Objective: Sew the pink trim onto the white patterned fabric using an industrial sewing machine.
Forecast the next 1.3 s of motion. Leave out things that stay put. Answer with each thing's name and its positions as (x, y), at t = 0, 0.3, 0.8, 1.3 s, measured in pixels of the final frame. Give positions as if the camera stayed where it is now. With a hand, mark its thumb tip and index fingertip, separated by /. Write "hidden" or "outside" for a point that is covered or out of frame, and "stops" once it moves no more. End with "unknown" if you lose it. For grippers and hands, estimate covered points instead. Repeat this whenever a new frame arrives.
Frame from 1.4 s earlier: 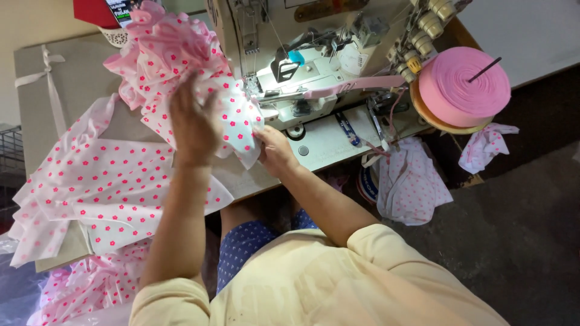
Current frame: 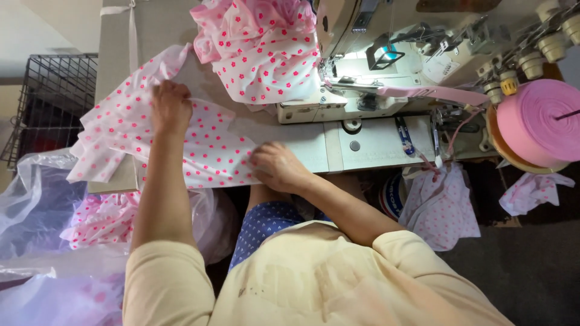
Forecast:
white fabric piece with pink flowers: (201, 145) (219, 150) (294, 135) (320, 154)
left hand: (187, 102)/(186, 95) (210, 117)/(209, 112) (245, 85)/(253, 84) (312, 113)/(319, 102)
right hand: (256, 170)/(254, 157) (264, 126)/(251, 132) (292, 123)/(294, 107) (319, 138)/(316, 126)

